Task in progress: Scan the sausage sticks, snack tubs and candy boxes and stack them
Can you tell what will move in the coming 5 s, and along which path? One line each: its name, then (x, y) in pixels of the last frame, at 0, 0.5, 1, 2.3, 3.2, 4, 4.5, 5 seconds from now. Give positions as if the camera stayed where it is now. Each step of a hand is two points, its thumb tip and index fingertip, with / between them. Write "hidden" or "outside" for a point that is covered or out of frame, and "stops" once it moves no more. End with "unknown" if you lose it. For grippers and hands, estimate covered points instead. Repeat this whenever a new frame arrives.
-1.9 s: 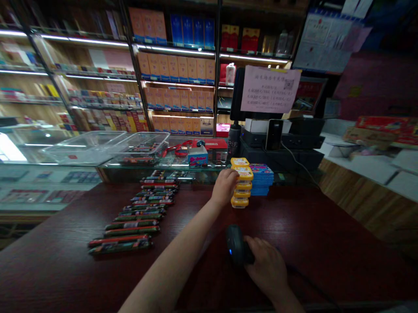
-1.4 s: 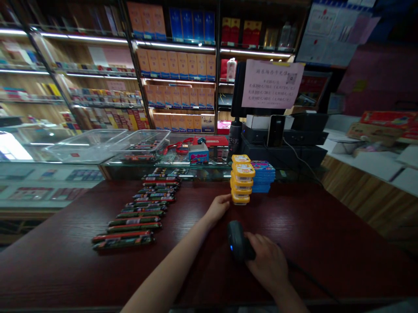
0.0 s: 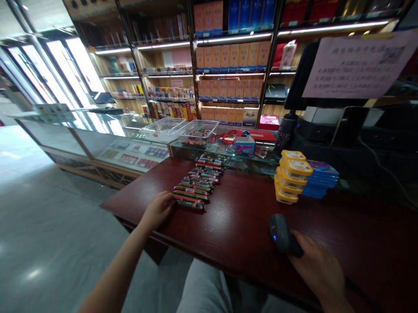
black barcode scanner: (283, 236) (283, 235) (282, 234) (273, 222) (273, 229) (272, 227) (274, 230) (275, 232)
green wrapped sausage stick: (186, 205) (189, 207) (237, 189) (241, 191) (244, 189) (258, 171) stops
left hand: (174, 202)/(179, 201) (174, 209)/(180, 205) (224, 195)/(228, 193) (232, 197)/(233, 195) (234, 194)/(232, 193) (250, 174)/(254, 170) (243, 193)/(248, 184) (173, 201)/(178, 197)
right hand: (291, 246)/(289, 234) (292, 246)/(290, 234) (292, 245)/(288, 232) (265, 233)/(266, 229) (287, 241)/(278, 227) (286, 236)/(278, 225) (289, 240)/(280, 227) (287, 241)/(282, 231)

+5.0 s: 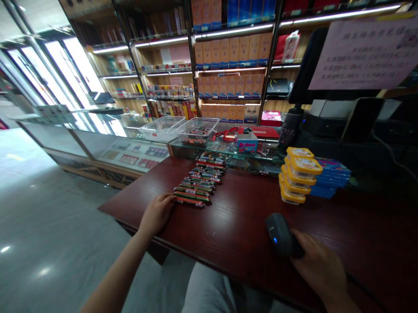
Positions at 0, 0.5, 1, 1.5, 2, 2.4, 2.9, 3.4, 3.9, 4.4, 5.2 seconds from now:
black barcode scanner: (281, 236) (282, 235) (281, 234) (280, 226) (277, 220) (277, 222) (276, 226) (273, 227) stops
red wrapped sausage stick: (185, 201) (192, 205) (247, 189) (248, 189) (248, 190) (248, 190) (250, 186) (260, 175) stops
left hand: (173, 203)/(179, 198) (178, 205)/(184, 201) (237, 193)/(238, 194) (238, 197)/(240, 193) (239, 197)/(240, 196) (238, 198)/(239, 195) (237, 189)/(237, 190) (251, 174)/(254, 173) (257, 173)/(263, 170) (260, 174)/(263, 174) (237, 191)/(244, 186)
right hand: (296, 246)/(289, 234) (295, 245)/(289, 234) (294, 244)/(286, 232) (284, 238)/(282, 228) (273, 233)/(273, 225) (281, 234)/(280, 226) (290, 237)/(283, 224) (288, 237)/(279, 224) (289, 237)/(278, 225) (286, 236)/(277, 225) (287, 239)/(279, 228)

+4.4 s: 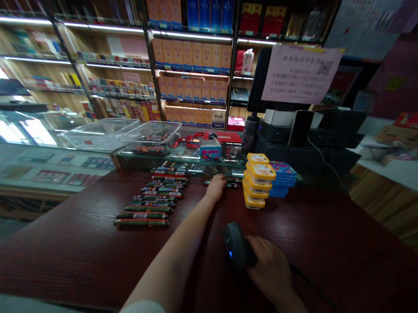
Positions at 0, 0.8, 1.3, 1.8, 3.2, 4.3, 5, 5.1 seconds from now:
black barcode scanner: (238, 246) (240, 249) (241, 251) (240, 251) (241, 238) (242, 245) stops
green and orange sausage stick: (141, 223) (141, 223) (144, 227) (183, 220) (210, 205) (225, 187) stops
left hand: (226, 185)/(229, 184) (199, 210)/(208, 203) (124, 234)/(129, 225) (165, 228)/(170, 222) (199, 215)/(202, 210) (214, 188)/(217, 184) (213, 187)/(211, 176) (211, 188)/(210, 177)
right hand: (252, 254)/(243, 242) (253, 257)/(245, 246) (254, 261)/(245, 249) (254, 260)/(245, 247) (237, 251)/(238, 243) (255, 255)/(247, 242) stops

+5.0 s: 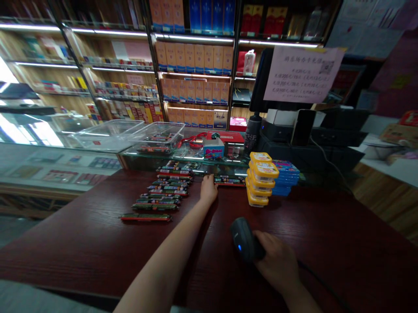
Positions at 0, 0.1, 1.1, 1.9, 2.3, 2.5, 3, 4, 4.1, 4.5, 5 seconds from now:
black barcode scanner: (246, 240) (246, 240) (247, 245) (249, 241) (247, 233) (248, 232) (249, 232) (246, 236) (246, 236) (248, 237) (249, 241)
green and orange sausage stick: (146, 218) (146, 218) (150, 223) (217, 197) (218, 198) (218, 197) (218, 198) (228, 188) stops
left hand: (216, 185)/(214, 174) (215, 186)/(214, 176) (139, 226)/(147, 219) (209, 207)/(211, 201) (208, 208)/(211, 203) (208, 207)/(211, 202) (208, 208)/(211, 202) (217, 190)/(216, 181) (216, 189)/(215, 180) (216, 192)/(217, 183) (145, 212)/(153, 204)
right hand: (258, 249)/(251, 238) (259, 248)/(251, 238) (261, 254)/(253, 244) (260, 254)/(252, 236) (245, 248)/(244, 235) (246, 248)/(244, 234) (249, 245)/(247, 236) (259, 247)/(251, 236) (259, 247)/(251, 235) (260, 247)/(253, 236) (261, 249)/(255, 239)

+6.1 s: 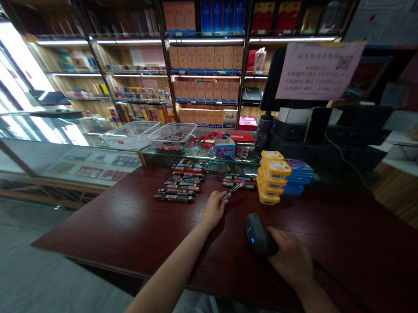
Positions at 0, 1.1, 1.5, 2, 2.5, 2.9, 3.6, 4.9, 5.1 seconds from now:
black barcode scanner: (259, 235) (258, 230) (259, 227) (262, 226) (262, 227) (263, 228) (263, 229) (259, 229) (259, 230)
dark green sausage stick: (231, 192) (229, 191) (229, 191) (236, 196) (239, 188) stops
red and black sausage stick: (174, 198) (174, 198) (174, 198) (174, 198) (174, 198) (174, 198) (174, 201) (230, 195) (231, 195)
left hand: (226, 200)/(230, 193) (224, 201)/(226, 194) (223, 201)/(226, 194) (224, 202)/(229, 198) (227, 189)/(225, 180) (226, 190)/(225, 180) (161, 203)/(164, 196) (222, 205)/(223, 203) (223, 205)/(223, 203)
right hand: (271, 243)/(264, 233) (258, 245)/(252, 230) (261, 241)/(259, 229) (270, 236)/(267, 225) (270, 238)/(265, 225) (272, 238)/(267, 226) (271, 239)/(267, 227) (254, 246)/(254, 229) (255, 245)/(254, 233)

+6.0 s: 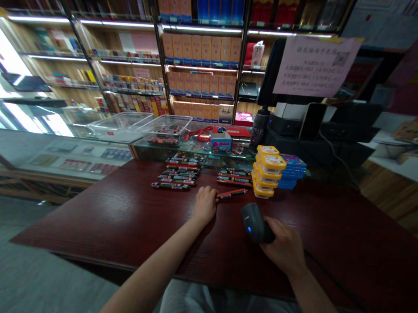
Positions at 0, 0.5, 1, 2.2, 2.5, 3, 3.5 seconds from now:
red and black sausage stick: (231, 194) (236, 186) stops
dark wrapped sausage stick: (170, 186) (170, 186) (170, 186) (224, 194) (224, 191) (224, 191) (226, 194)
left hand: (216, 200)/(218, 197) (223, 187)/(225, 183) (179, 186)/(182, 182) (218, 200)/(219, 196) stops
right hand: (265, 234)/(260, 222) (265, 233)/(260, 222) (266, 235)/(261, 223) (259, 236)/(256, 225) (253, 238)/(253, 225) (255, 235)/(254, 224) (266, 233)/(261, 223)

